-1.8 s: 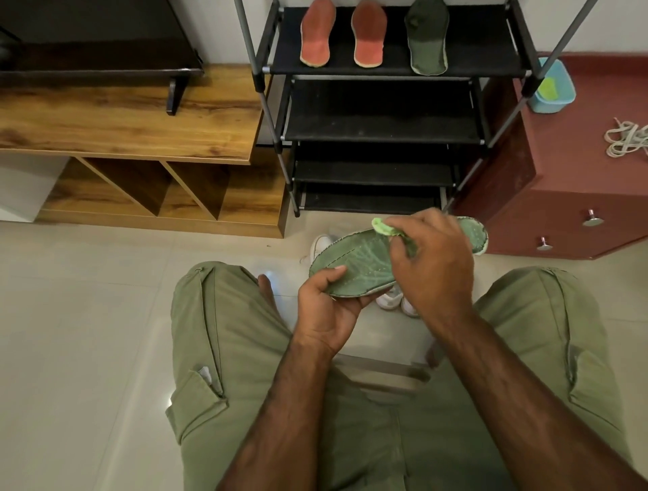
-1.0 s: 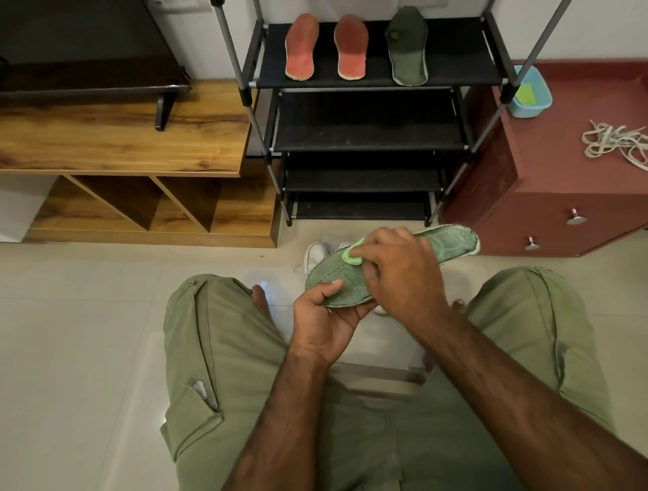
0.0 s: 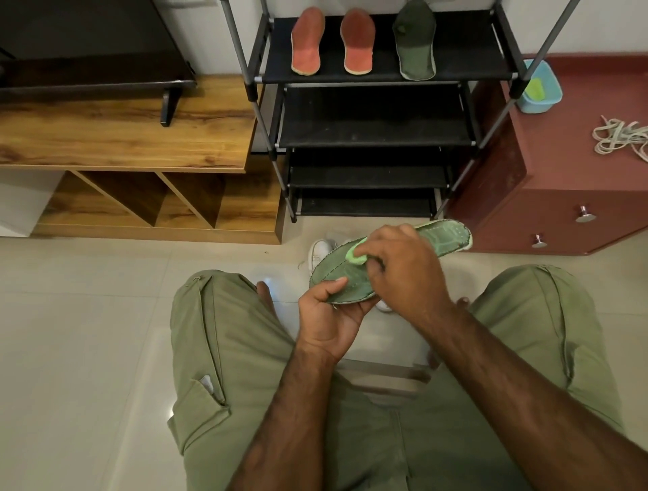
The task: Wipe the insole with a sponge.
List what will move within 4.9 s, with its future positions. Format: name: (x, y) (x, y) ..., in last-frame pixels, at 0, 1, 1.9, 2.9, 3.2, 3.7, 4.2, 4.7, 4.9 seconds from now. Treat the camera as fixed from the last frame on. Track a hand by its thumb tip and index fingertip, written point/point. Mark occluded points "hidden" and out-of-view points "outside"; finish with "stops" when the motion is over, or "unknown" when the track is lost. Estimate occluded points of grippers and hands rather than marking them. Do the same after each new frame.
green insole: (389, 259) (389, 259) (388, 262) (386, 262) (385, 262) (379, 264) (380, 254) (371, 268) (378, 259)
small light green sponge: (356, 254) (350, 268) (356, 258) (353, 271) (363, 260) (363, 254) (343, 275) (363, 251) (387, 224)
left hand: (347, 280)/(359, 253) (327, 267)/(354, 258) (329, 266)/(358, 257) (325, 267)/(357, 256) (327, 265)/(358, 255) (328, 265)/(356, 255) (332, 266)/(353, 256) (344, 264)/(350, 253) (335, 266)/(347, 255)
right hand: (372, 258)/(356, 253) (366, 277)/(349, 274) (371, 262)/(354, 258) (369, 275)/(351, 275) (377, 265)/(361, 261) (375, 255)/(359, 249) (359, 281)/(343, 278) (376, 258)/(360, 251) (392, 228)/(400, 211)

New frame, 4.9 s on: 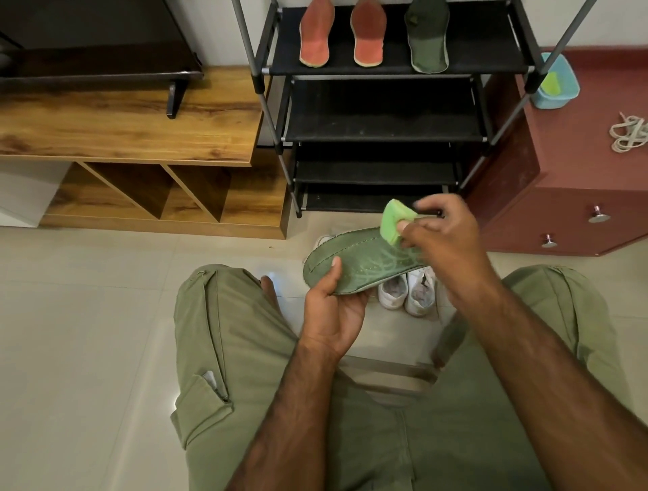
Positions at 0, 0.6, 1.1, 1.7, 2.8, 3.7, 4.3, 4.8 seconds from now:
green insole: (385, 257) (388, 252) (384, 252) (381, 244) (373, 245) (376, 241) (378, 241) (381, 246)
small light green sponge: (396, 221) (364, 247) (360, 262) (349, 277) (376, 262) (371, 260) (362, 264) (362, 275)
left hand: (341, 264)/(353, 252) (336, 258)/(355, 252) (331, 257)/(353, 252) (327, 258)/(359, 254) (325, 259)/(349, 253) (323, 257)/(350, 251) (322, 259)/(351, 251) (316, 256)/(344, 249)
right hand: (401, 225)/(409, 208) (371, 256)/(373, 247) (372, 266)/(368, 264) (371, 299)/(354, 283) (395, 283)/(379, 270) (388, 272)/(373, 265) (378, 275)/(365, 268) (383, 286)/(368, 273)

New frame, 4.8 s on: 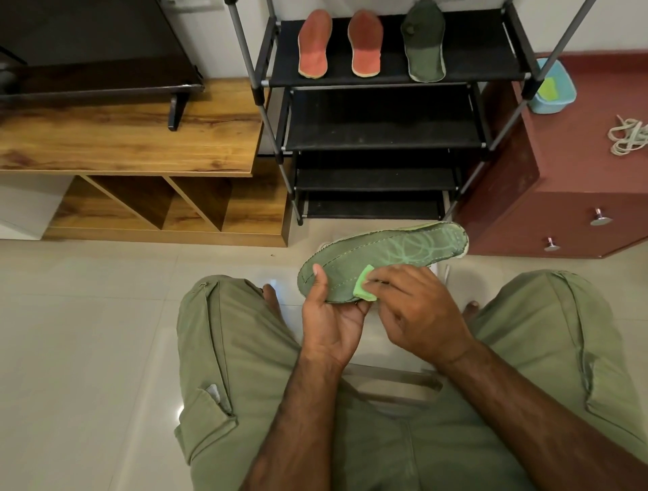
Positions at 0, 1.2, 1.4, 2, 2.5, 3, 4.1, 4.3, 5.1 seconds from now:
green insole: (383, 255) (353, 265) (347, 265) (349, 267) (350, 268) (350, 267) (344, 265) (347, 258) (347, 265)
small light green sponge: (364, 284) (349, 295) (378, 278) (398, 271) (378, 278) (358, 287) (370, 263) (355, 274) (356, 265)
left hand: (319, 266)/(346, 258) (338, 276)/(377, 285) (332, 273)/(358, 263) (333, 275)/(354, 264) (336, 274)/(363, 270) (346, 271)/(371, 276) (325, 269)/(355, 258) (333, 269)/(365, 264) (336, 268)/(359, 266)
right hand: (386, 295)/(370, 283) (355, 312)/(346, 298) (393, 291)/(381, 279) (418, 282)/(400, 271) (393, 293)/(380, 278) (375, 304)/(360, 287) (383, 263)/(386, 255) (381, 281)/(357, 271) (366, 277)/(359, 264)

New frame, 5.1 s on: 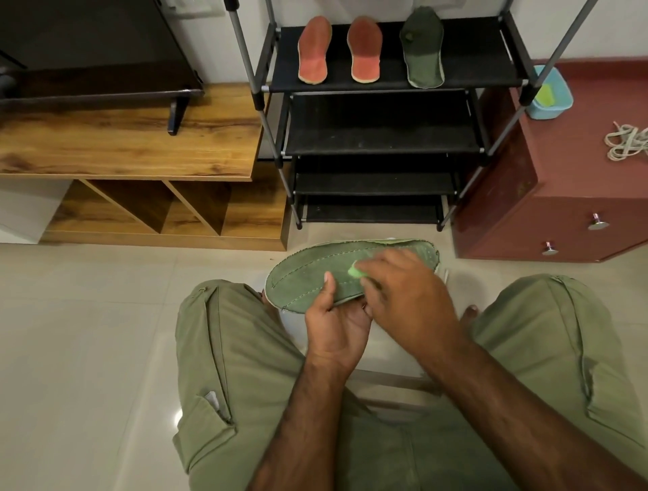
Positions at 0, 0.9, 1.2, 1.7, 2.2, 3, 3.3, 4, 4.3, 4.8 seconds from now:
green insole: (347, 270) (348, 274) (355, 277) (351, 275) (362, 276) (353, 279) (353, 281) (345, 276) (329, 280) (334, 281)
small light green sponge: (356, 270) (352, 283) (365, 265) (351, 282) (376, 252) (355, 271) (353, 272) (381, 288) (369, 289) (384, 265)
left hand: (336, 273)/(359, 271) (335, 279)/(361, 278) (337, 278)/(361, 270) (339, 280)/(361, 276) (344, 282)/(365, 273) (339, 283)/(355, 275) (340, 282)/(364, 274) (327, 280)/(342, 267) (354, 279)/(364, 275) (359, 278)/(360, 267)
right hand: (366, 283)/(359, 270) (367, 302)/(352, 291) (381, 282)/(364, 271) (364, 293)/(347, 287) (390, 254)/(373, 248) (366, 274)/(352, 271) (366, 274)/(352, 271) (383, 290)/(382, 279) (370, 289)/(372, 276) (397, 270)/(382, 261)

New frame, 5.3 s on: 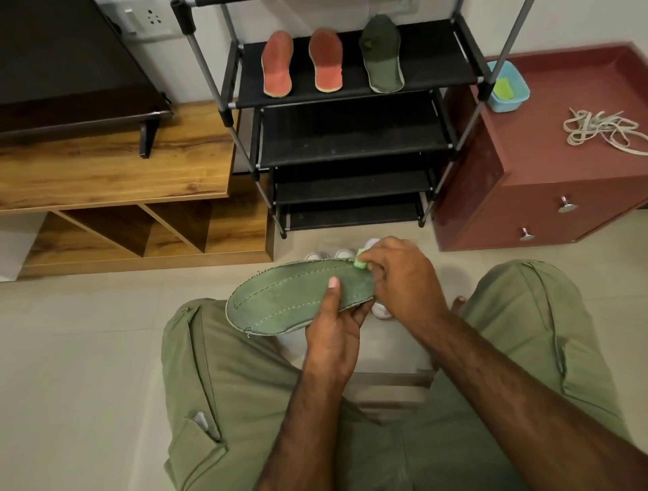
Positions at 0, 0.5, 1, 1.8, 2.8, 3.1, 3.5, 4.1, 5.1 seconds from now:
green insole: (315, 290) (312, 289) (313, 290) (313, 291) (308, 292) (307, 292) (308, 290) (305, 289) (298, 300)
small light green sponge: (361, 260) (359, 270) (361, 258) (363, 262) (359, 271) (350, 283) (362, 280) (356, 287) (363, 271)
left hand: (335, 281)/(336, 271) (330, 282)/(337, 273) (334, 282)/(336, 271) (333, 283)/(335, 273) (324, 283)/(331, 274) stops
right hand: (375, 263)/(359, 259) (375, 277)/(355, 271) (377, 262)/(359, 253) (378, 267)/(360, 261) (379, 300)/(360, 279) (366, 302)/(350, 294) (378, 299)/(362, 287) (375, 303)/(356, 294) (376, 277)/(364, 273)

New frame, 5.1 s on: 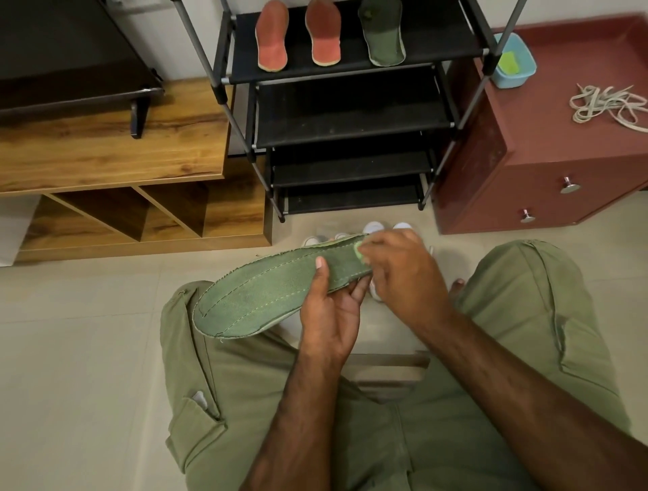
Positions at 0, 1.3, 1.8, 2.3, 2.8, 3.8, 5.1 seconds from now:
green insole: (296, 281) (300, 282) (293, 284) (300, 282) (300, 281) (332, 247) (347, 259)
small light green sponge: (361, 251) (369, 266) (360, 266) (384, 251) (359, 280) (353, 296) (337, 311)
left hand: (323, 261)/(336, 253) (327, 263)/(339, 254) (322, 265)/(335, 255) (330, 264)/(346, 258) (336, 267)/(358, 267) (318, 264)/(357, 262) (337, 270)/(363, 276)
right hand: (375, 258)/(362, 253) (389, 278)/(372, 270) (377, 289)/(362, 280) (388, 258)/(375, 249) (368, 294)/(346, 281) (358, 318)/(354, 294) (342, 309)/(330, 308)

